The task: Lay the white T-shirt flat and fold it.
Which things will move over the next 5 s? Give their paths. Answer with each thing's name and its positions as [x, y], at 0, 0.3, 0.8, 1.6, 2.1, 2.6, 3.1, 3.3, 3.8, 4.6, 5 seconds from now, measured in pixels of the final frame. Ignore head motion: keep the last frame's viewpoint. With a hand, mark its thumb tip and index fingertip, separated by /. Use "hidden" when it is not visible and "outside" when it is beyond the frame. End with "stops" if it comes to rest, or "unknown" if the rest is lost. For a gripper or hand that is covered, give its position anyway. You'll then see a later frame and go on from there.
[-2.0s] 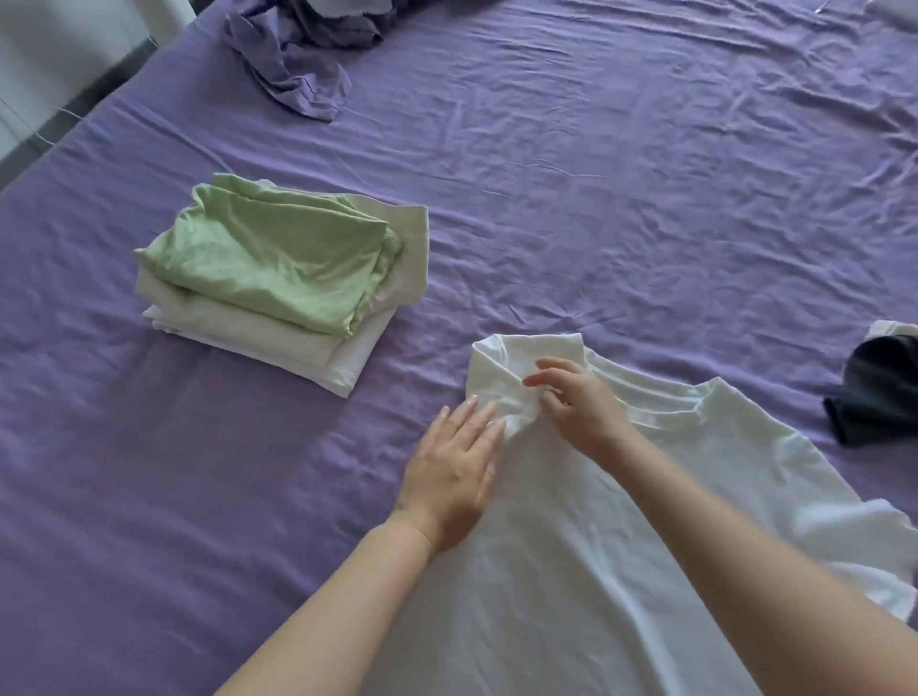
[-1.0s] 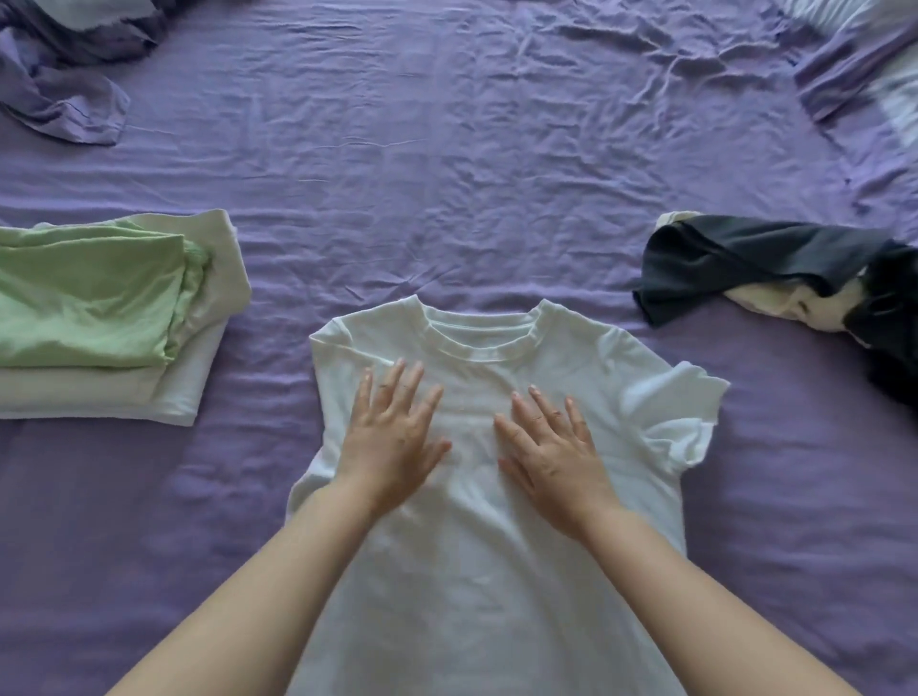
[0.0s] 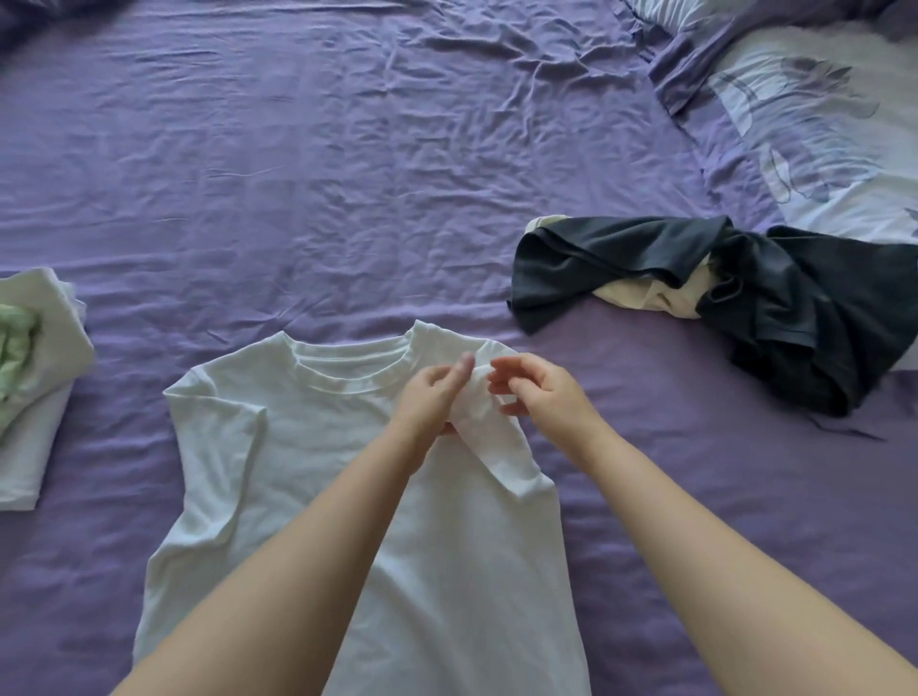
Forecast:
white T-shirt: [394, 545] [400, 547] [373, 598] [367, 615] [353, 638] [350, 549] [359, 522] [341, 496] [355, 447] [342, 457] [344, 459]
left hand: [475, 359]/[475, 371] [456, 377]/[453, 354] [397, 624]/[387, 560] outside outside [295, 572]/[252, 589] [281, 486]/[262, 486] [244, 438]/[175, 452] [256, 357]/[225, 349] [434, 462]/[418, 416] [531, 508]/[515, 439]
right hand: [515, 379]/[489, 362] [489, 450]/[466, 417] [403, 592]/[410, 530] outside outside [445, 531]/[429, 533] [449, 478]/[460, 470] [463, 400]/[482, 409] [448, 303]/[465, 315] [461, 360]/[464, 329] [494, 346]/[482, 340]

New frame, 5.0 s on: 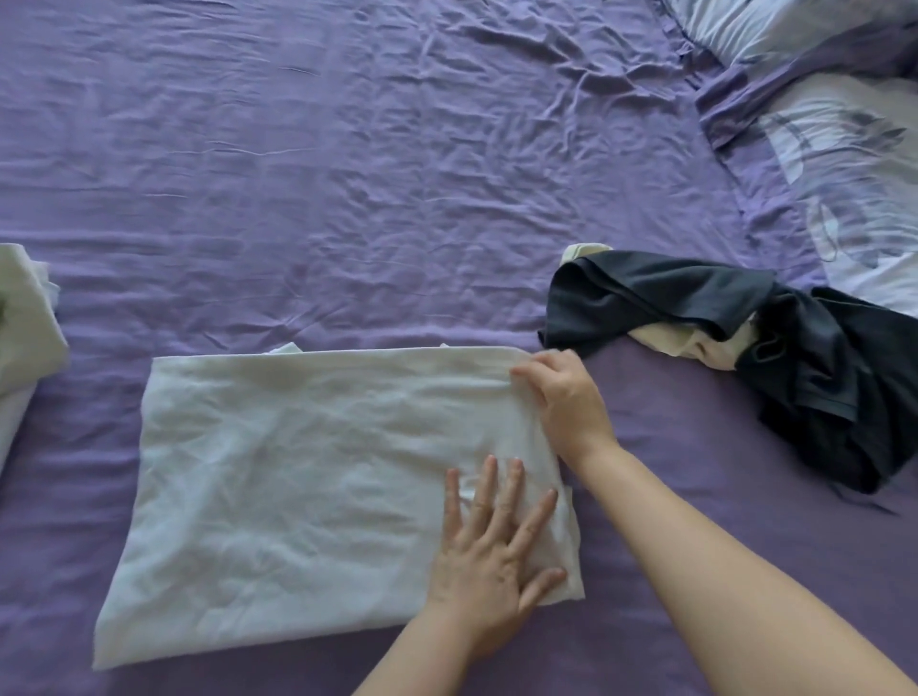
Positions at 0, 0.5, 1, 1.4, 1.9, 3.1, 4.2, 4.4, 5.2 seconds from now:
white T-shirt: [351, 495] [356, 493] [242, 529] [205, 541] [244, 503] outside outside outside outside
left hand: [553, 566]/[539, 487] [569, 566]/[565, 561] [300, 615]/[268, 654] [92, 643]/[80, 658] [185, 521]/[126, 500] outside outside outside outside
right hand: [526, 383]/[512, 375] [523, 407]/[532, 354] [335, 381]/[346, 297] [158, 413]/[159, 341] [284, 462]/[293, 394] outside outside outside outside

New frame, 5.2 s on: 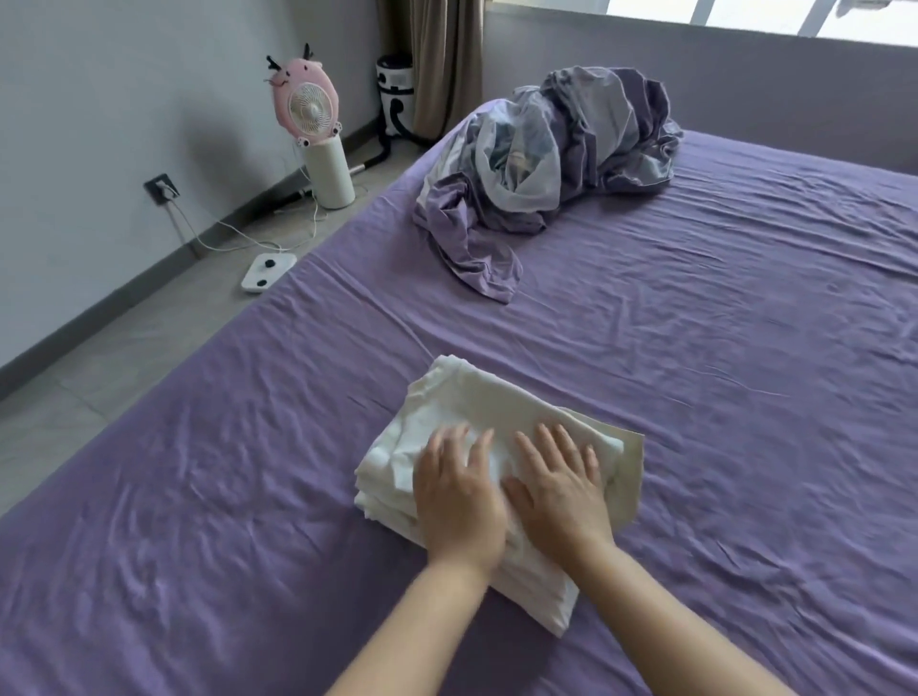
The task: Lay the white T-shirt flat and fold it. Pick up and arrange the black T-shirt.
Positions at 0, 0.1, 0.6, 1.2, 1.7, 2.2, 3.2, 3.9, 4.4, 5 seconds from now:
white T-shirt: [488, 445] [485, 451] [505, 459] [584, 509] stops
left hand: [487, 469]/[489, 432] [500, 462]/[496, 415] [514, 488]/[487, 443] outside outside outside unknown
right hand: [507, 472]/[517, 428] [505, 482]/[527, 427] [558, 541]/[573, 486] outside outside outside unknown

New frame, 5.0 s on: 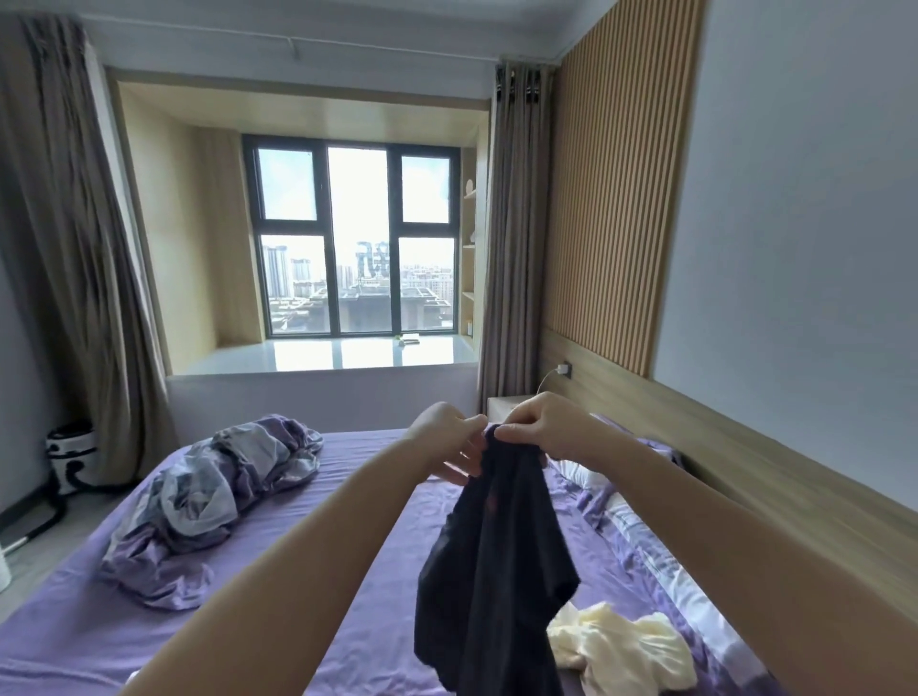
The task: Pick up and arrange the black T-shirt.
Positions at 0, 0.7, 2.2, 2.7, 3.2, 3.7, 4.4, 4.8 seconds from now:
black T-shirt: [495, 574] [498, 525] [435, 598] [434, 670] outside outside outside outside
left hand: [488, 417]/[485, 453] [515, 365]/[516, 394] [341, 432]/[338, 435] [328, 527]/[335, 516] [359, 614]/[353, 613] outside outside outside
right hand: [493, 428]/[505, 449] [514, 430]/[519, 410] [508, 484]/[509, 489] [523, 532]/[562, 549] [528, 614]/[550, 628] outside [472, 682]/[483, 686] [474, 690]/[484, 687]

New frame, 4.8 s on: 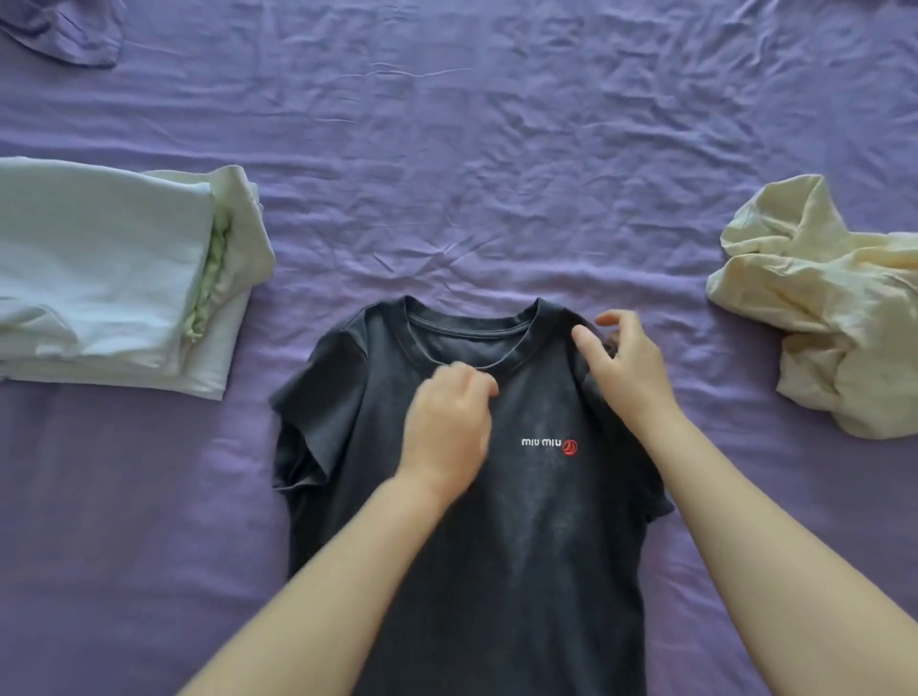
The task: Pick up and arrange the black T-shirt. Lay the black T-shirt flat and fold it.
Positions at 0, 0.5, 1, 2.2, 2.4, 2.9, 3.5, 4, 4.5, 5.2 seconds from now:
black T-shirt: [473, 524] [467, 509] [469, 509] [442, 514] [441, 505] [444, 509] [451, 529] [462, 522] [476, 536] [470, 585]
left hand: [477, 399]/[487, 388] [578, 427]/[552, 361] [636, 445]/[620, 369] [269, 340]/[277, 337] [242, 323]/[258, 311] [293, 397]/[254, 340] [389, 439]/[363, 372] [632, 535]/[631, 465] [604, 529]/[608, 463] [500, 628]/[485, 560]
right hand: [574, 329]/[594, 322] [611, 390]/[626, 344] [650, 436]/[670, 362] [362, 433]/[359, 407] [292, 430]/[294, 366] [344, 421]/[345, 363] [456, 490]/[472, 445] [669, 444]/[684, 398] [650, 411]/[670, 363] [546, 553]/[554, 494]

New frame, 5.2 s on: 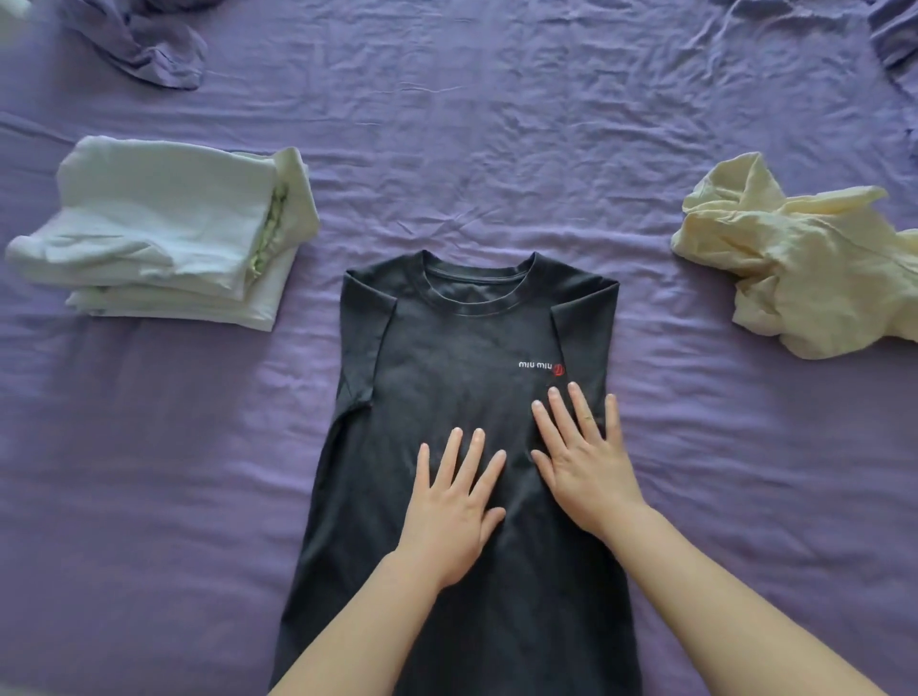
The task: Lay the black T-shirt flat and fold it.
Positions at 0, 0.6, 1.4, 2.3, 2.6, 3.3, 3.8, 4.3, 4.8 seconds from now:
black T-shirt: [473, 481] [467, 504] [458, 494] [467, 422] [463, 378] [469, 363] [478, 366] [470, 358] [461, 353]
left hand: [499, 511]/[486, 467] outside/[451, 635] [371, 639]/[391, 632] [363, 386]/[358, 387] [339, 296]/[359, 282] [484, 337]/[484, 309] [484, 284]/[479, 270] [485, 309]/[497, 263] [538, 412]/[531, 371]
right hand: [538, 449]/[545, 409] outside/[475, 682] [496, 634]/[505, 624] [541, 410]/[542, 402] [550, 308]/[548, 306] [522, 309]/[520, 272] [573, 298]/[577, 277] [572, 306]/[582, 265] [579, 440]/[609, 404]

